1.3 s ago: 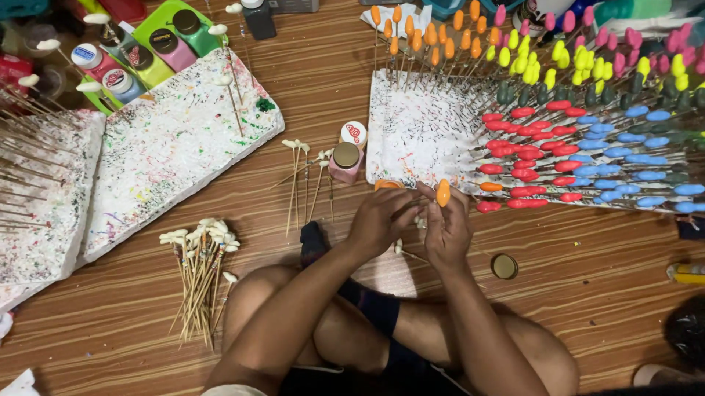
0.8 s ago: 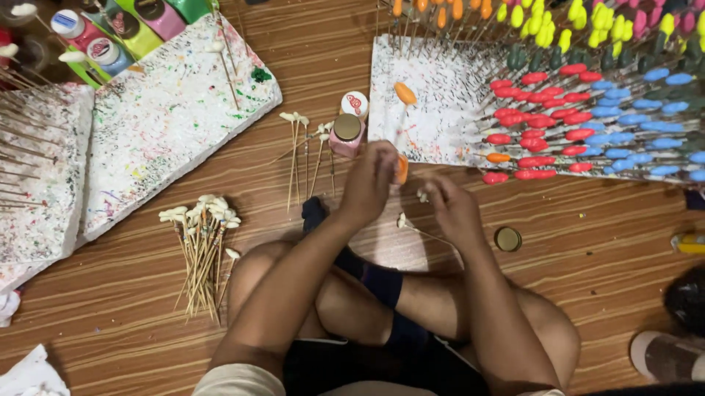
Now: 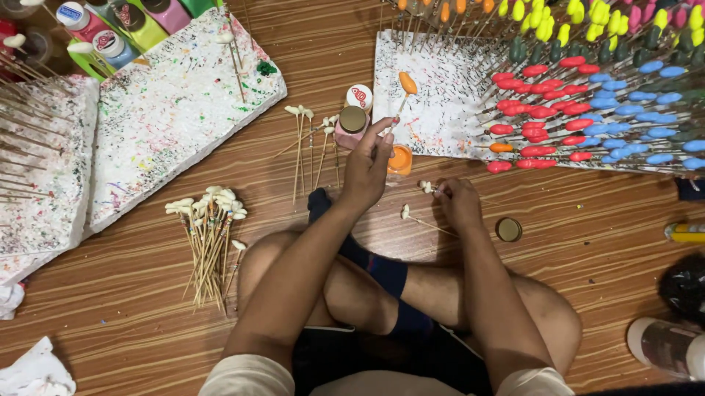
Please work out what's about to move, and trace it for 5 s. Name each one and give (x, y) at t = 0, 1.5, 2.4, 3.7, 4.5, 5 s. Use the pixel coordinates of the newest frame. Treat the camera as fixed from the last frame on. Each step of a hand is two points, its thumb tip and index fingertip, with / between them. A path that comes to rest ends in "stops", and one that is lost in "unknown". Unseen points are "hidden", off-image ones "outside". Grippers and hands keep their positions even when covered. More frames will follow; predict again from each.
wooden skewer with orange-painted figurine: (399, 108) (408, 116) (418, 129) (388, 118) (397, 124) (420, 150)
beaded wooden skewer with white figurine: (452, 204) (456, 205) (440, 175) (441, 161) (481, 160) (524, 164)
left hand: (388, 137)/(394, 121) (394, 143)/(402, 127) (428, 173)/(422, 156) (377, 132)/(393, 123) (387, 132)/(401, 127) (411, 156)/(419, 149)
right hand: (438, 197)/(441, 191) (429, 191)/(424, 186) (433, 182)/(455, 159) (430, 158)/(423, 158) (464, 151)/(461, 149) (521, 161)/(525, 153)

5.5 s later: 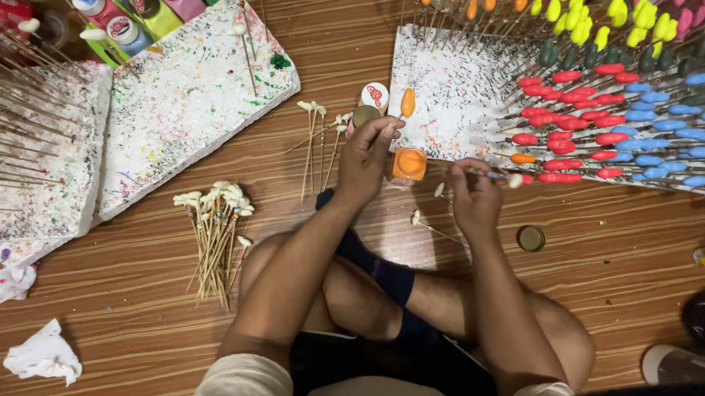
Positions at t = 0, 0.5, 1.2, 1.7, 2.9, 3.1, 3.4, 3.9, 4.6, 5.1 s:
wooden skewer with orange-painted figurine: (401, 120) (406, 123) (432, 156) (434, 158) (404, 128) (403, 129) (416, 144) (430, 159) stops
beaded wooden skewer with white figurine: (476, 172) (450, 170) (534, 178) (533, 178) (456, 173) (456, 172) (514, 170) (518, 170) (522, 171) (536, 176)
left hand: (388, 130)/(399, 124) (395, 133)/(407, 125) (419, 156)/(430, 149) (421, 157)/(433, 151) (397, 135)/(410, 131) (396, 136)/(409, 132) (411, 152)/(423, 148) (425, 165)/(439, 161) stops
right hand: (456, 169)/(457, 164) (438, 173)/(436, 171) (538, 177)/(538, 169) (531, 174)/(532, 166) (444, 173)/(441, 171) (444, 177)/(439, 174) (517, 168)/(518, 160) (527, 174)/(525, 163) (529, 174)/(528, 162) (541, 178)/(542, 166)

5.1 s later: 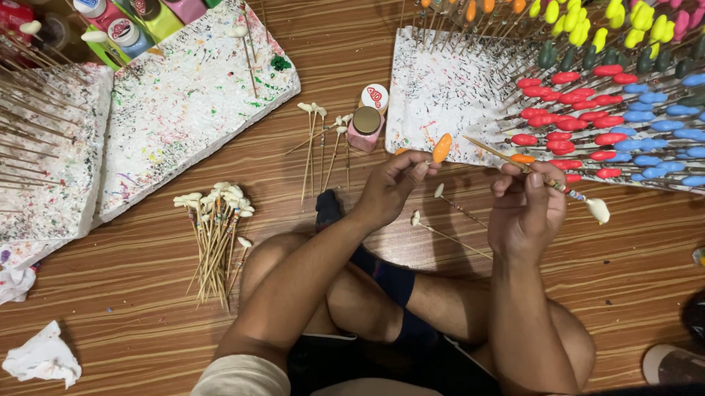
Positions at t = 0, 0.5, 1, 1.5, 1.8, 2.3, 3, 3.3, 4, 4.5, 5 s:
wooden skewer with orange-painted figurine: (432, 161) (411, 160) (398, 129) (405, 123) (415, 140) (414, 149) (397, 59) (393, 6) outside stops
beaded wooden skewer with white figurine: (534, 176) (519, 189) (468, 164) (468, 145) (472, 148) (471, 158) (472, 149) (464, 157) (468, 101) (461, 97) (459, 99)
left hand: (425, 166)/(435, 161) (409, 151)/(423, 151) (395, 141)/(407, 131) (399, 145)/(407, 130) (410, 148)/(417, 133) (409, 153)/(418, 142) (400, 76)/(401, 64) (395, 24)/(396, 14) (401, 5)/outside stops
right hand: (539, 178)/(540, 166) (501, 175)/(503, 171) (452, 157)/(456, 158) (450, 143)/(456, 147) (446, 146)/(457, 147) (442, 173)/(457, 163) (445, 167)/(459, 150) (432, 162)/(446, 149) (444, 106)/(444, 109) (441, 104)/(440, 104) (439, 106)/(437, 105)

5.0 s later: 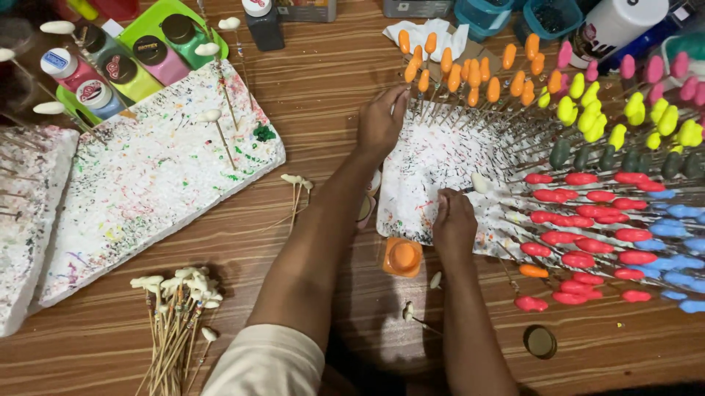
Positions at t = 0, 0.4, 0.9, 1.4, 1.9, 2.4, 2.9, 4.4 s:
wooden skewer with orange-painted figurine: (407, 90) (411, 91) (415, 148) stops
beaded wooden skewer with white figurine: (465, 191) (462, 197) (477, 252) (471, 295) (458, 286) (464, 288) (477, 297) (492, 284)
open jar of orange paint: (402, 259) (402, 259) (402, 259) (408, 259) (409, 271) (411, 275) (408, 279) (408, 301)
left hand: (405, 95)/(410, 87) (404, 100)/(407, 88) (388, 250)/(389, 224) (399, 288)/(408, 264) (402, 275)/(407, 255) stops
right hand: (442, 197)/(440, 194) (444, 203)/(442, 201) (445, 254)/(446, 251) (448, 271)/(444, 261) (434, 254)/(439, 254) (441, 255)/(447, 253) (451, 262)/(455, 263) (474, 255)/(467, 259)

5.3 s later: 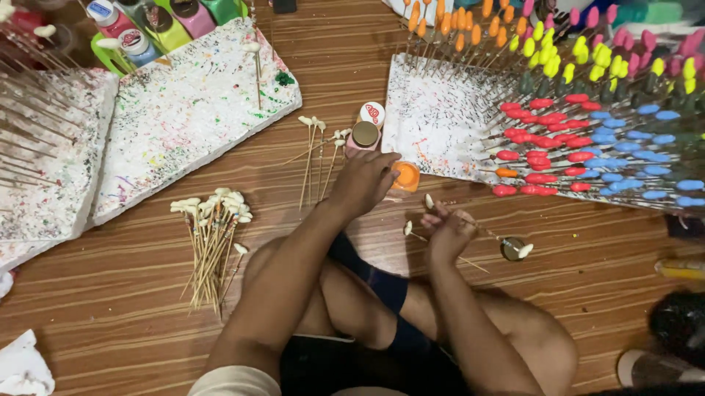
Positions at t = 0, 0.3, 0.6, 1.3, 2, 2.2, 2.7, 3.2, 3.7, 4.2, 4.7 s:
beaded wooden skewer with white figurine: (483, 230) (466, 191) (433, 191) (417, 186) (459, 198) (444, 195) (431, 200) (427, 199) (429, 198) (436, 216) (428, 219)
left hand: (394, 175)/(400, 159) (421, 191)/(422, 171) (437, 198)/(440, 193) (408, 162)/(415, 158) (420, 214)/(429, 210) (422, 238)/(422, 248) (420, 234)/(418, 242) (409, 226)/(409, 227) (409, 223)/(408, 218) (416, 196)/(422, 202) (421, 207)/(425, 209)
right hand: (462, 211)/(462, 214) (438, 195)/(430, 197) (419, 217)/(425, 220) (429, 218)/(441, 196) (467, 196)/(459, 189) (456, 193)/(449, 194) (430, 195)/(432, 211) (431, 196)/(425, 209) (431, 198)/(423, 210) (449, 220)/(441, 212) (434, 236)/(441, 225)

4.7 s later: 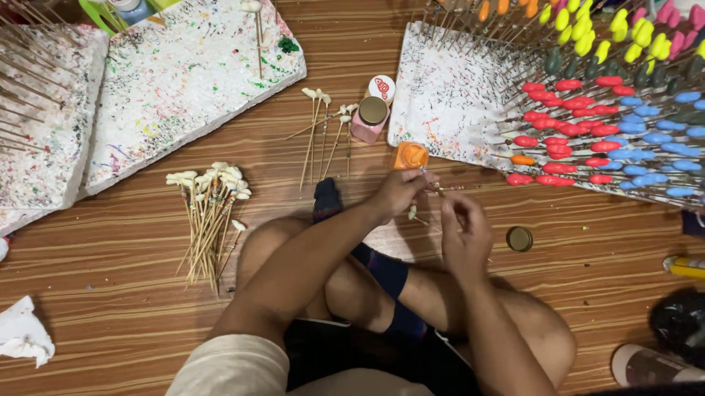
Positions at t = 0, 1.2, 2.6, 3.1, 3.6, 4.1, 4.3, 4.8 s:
beaded wooden skewer with white figurine: (438, 190) (436, 180) (435, 178) (431, 181) (433, 180) (434, 178) (432, 180) (436, 175)
left hand: (432, 178)/(435, 181) (407, 175)/(406, 144) (405, 173)/(404, 144) (404, 176)/(405, 147) (405, 174)/(406, 144) stops
right hand: (445, 206)/(453, 195) (440, 188)/(434, 169) (437, 188)/(433, 169) (432, 194)/(424, 173) (432, 191)/(427, 171) (438, 188)/(431, 169) (434, 192)/(427, 173) (437, 190)/(432, 171)

